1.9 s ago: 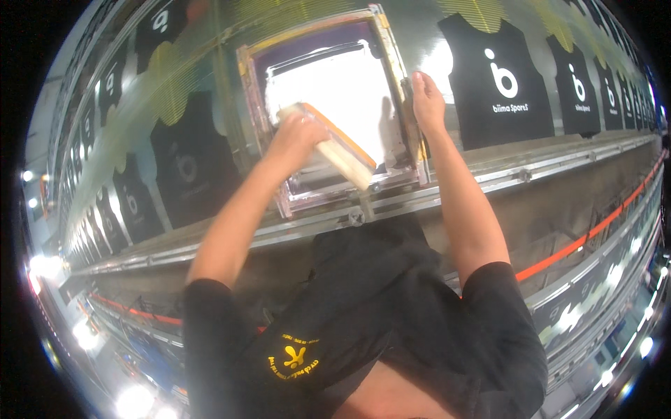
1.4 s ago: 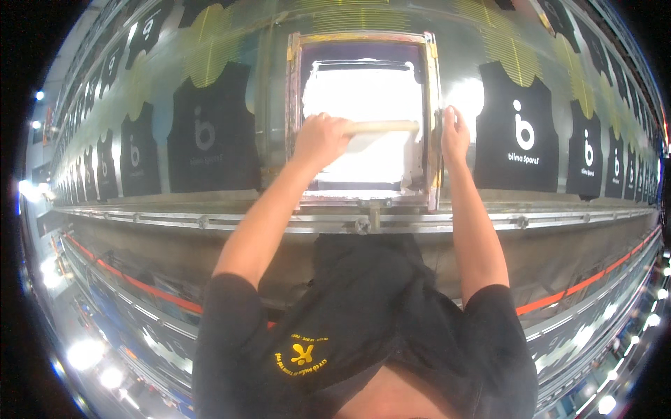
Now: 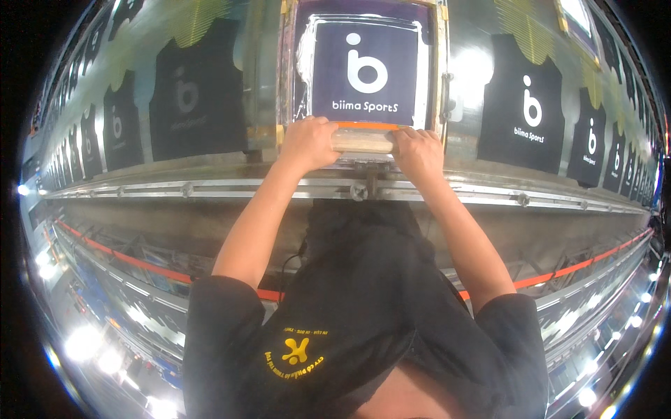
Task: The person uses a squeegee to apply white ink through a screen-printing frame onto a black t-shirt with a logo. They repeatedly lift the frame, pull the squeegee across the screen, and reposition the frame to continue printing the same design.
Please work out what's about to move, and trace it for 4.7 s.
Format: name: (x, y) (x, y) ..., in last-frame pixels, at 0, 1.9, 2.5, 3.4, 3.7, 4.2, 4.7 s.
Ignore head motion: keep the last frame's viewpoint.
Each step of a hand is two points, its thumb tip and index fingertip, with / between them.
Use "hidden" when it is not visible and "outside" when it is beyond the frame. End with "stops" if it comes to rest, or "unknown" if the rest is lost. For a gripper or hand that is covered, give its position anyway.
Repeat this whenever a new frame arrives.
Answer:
wooden squeegee with orange blade: (364, 139) (365, 139) (375, 31) (375, 121) (384, 85) (379, 18) (369, 143)
left hand: (336, 149)/(333, 129) (335, 151)/(332, 132) (354, 43)/(342, 36) (371, 143)/(347, 122) (367, 100)/(347, 83) (359, 29)/(359, 19) (338, 153)/(359, 131)
right hand: (400, 143)/(394, 134) (405, 144)/(407, 142) (396, 45)/(414, 39) (388, 142)/(415, 128) (468, 72)/(463, 85) (462, 79)/(461, 85) (467, 59)/(467, 58)

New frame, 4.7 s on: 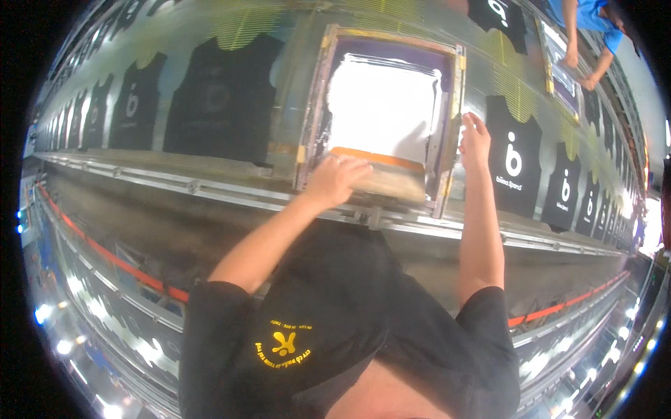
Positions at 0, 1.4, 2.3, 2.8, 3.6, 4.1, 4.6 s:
wooden squeegee with orange blade: (376, 176) (219, 156) (247, 53) (230, 124) (248, 56) (233, 114) (218, 175)
screen-printing frame: (383, 118) (237, 100) stops
left hand: (347, 181)/(370, 165) (188, 163)/(199, 147) (233, 63)/(226, 60) (214, 131)/(216, 123) (232, 66)/(226, 64) (215, 120)/(216, 114) (201, 185)/(206, 165)
right hand: (466, 115)/(465, 115) (283, 97)/(296, 93) (255, 55)/(274, 46) (244, 129)/(252, 125) (255, 64)/(269, 60) (244, 121)/(256, 115) (240, 189)/(238, 176)

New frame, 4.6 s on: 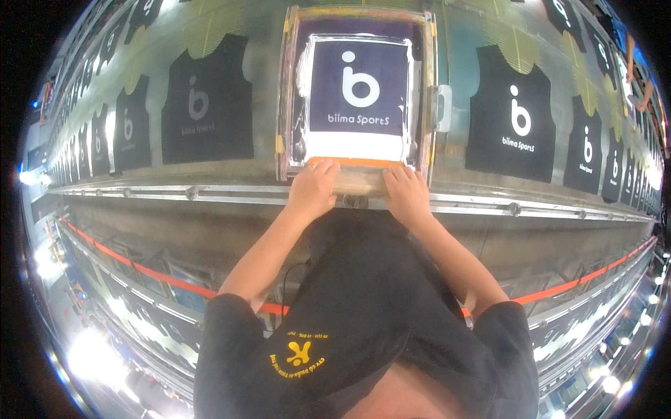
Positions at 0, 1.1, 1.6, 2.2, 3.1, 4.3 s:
wooden squeegee with orange blade: (358, 176) (363, 147) (364, 131) (370, 55) (359, 151) (199, 149)
screen-printing frame: (359, 94) (359, 94) (359, 94) (359, 94) (359, 88) (212, 97)
left hand: (331, 189)/(336, 165) (340, 154)/(340, 140) (357, 144)/(332, 131) (365, 69)/(344, 55) (339, 166)/(352, 146) (191, 163)/(196, 144)
right hand: (388, 189)/(388, 175) (388, 151)/(395, 150) (370, 148)/(396, 137) (465, 90)/(465, 102) (452, 68)/(452, 70) (249, 87)/(264, 82)

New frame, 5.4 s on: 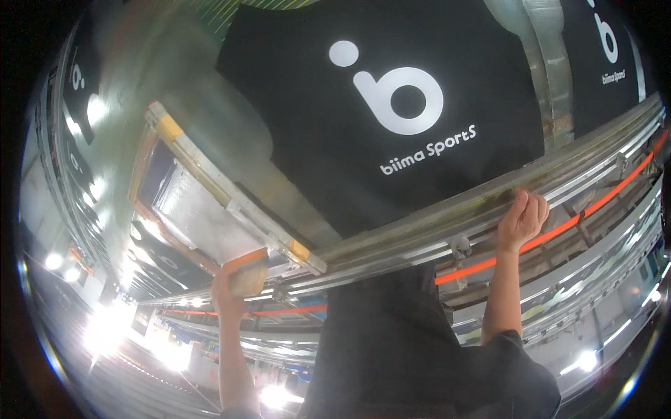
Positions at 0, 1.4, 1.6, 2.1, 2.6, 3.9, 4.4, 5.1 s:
wooden squeegee with orange blade: (242, 274) (253, 251) (254, 248) (242, 255) (170, 190) (242, 255) (177, 191) (277, 276)
screen-printing frame: (210, 207) (210, 207) (210, 207) (209, 210) (228, 205) (217, 225) stops
left hand: (234, 289)/(233, 271) (240, 272)/(232, 261) (241, 268)/(234, 257) (240, 269)/(235, 256) (173, 208)/(167, 194) (240, 264)/(232, 256) (182, 211)/(173, 198) (271, 285)/(256, 272)
right hand: (523, 190)/(518, 192) (372, 265)/(378, 253) (296, 230)/(305, 210) (253, 157)/(256, 130) (263, 175)/(264, 159) (254, 255)/(258, 247) (190, 192)/(190, 172) (301, 275)/(291, 274)

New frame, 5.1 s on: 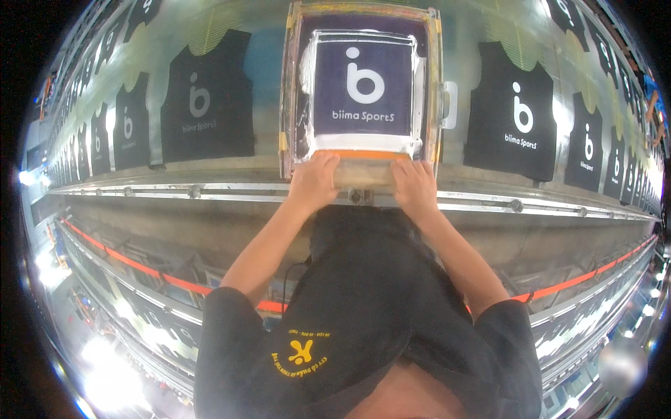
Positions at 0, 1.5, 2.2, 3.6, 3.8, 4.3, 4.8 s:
wooden squeegee with orange blade: (363, 170) (355, 128) (369, 31) (218, 156) (220, 134) (238, 48) (232, 89)
screen-printing frame: (363, 90) (363, 90) (363, 90) (222, 96) (228, 90) (227, 98) (227, 98)
left hand: (333, 182)/(335, 156) (348, 144)/(322, 132) (365, 42)/(345, 33) (199, 166)/(205, 149) (194, 144)/(205, 130) (221, 59)/(220, 56) (217, 97)/(217, 92)
right hand: (394, 179)/(395, 169) (368, 145)/(391, 135) (467, 84)/(466, 91) (284, 76)/(291, 76) (287, 74)/(296, 75) (273, 56)/(296, 54) (240, 93)/(251, 84)

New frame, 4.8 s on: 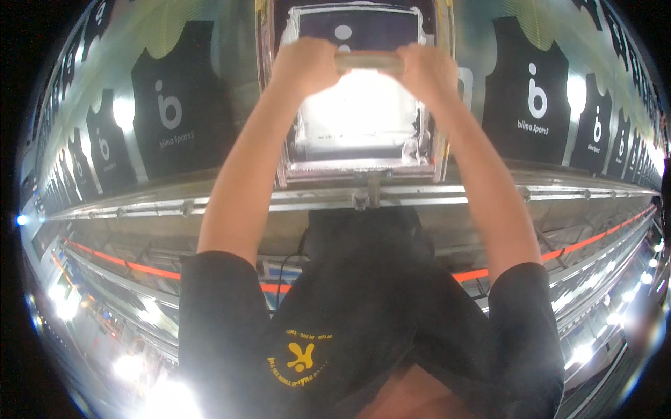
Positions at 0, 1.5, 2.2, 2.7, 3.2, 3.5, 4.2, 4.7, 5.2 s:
wooden squeegee with orange blade: (367, 63) (366, 67) (367, 1) (371, 101) (382, 128) (378, 113) (367, 19) (355, 155) (201, 160)
screen-printing frame: (354, 80) (354, 80) (354, 80) (354, 80) (354, 80) (354, 80) (364, 73) (348, 72) (200, 106)
left hand: (342, 71)/(332, 63) (346, 81)/(327, 73) (354, 18)/(323, 15) (349, 113)/(333, 106) (378, 149)/(343, 134) (374, 131)/(339, 106) (346, 38)/(345, 21) (332, 165)/(339, 145) (197, 167)/(184, 159)
right hand: (384, 72)/(399, 62) (387, 77)/(402, 67) (386, 17)/(407, 13) (392, 109)/(406, 101) (389, 151)/(415, 133) (421, 95)/(432, 98) (471, 62)/(468, 65) (473, 45)/(474, 42) (273, 69)/(283, 65)

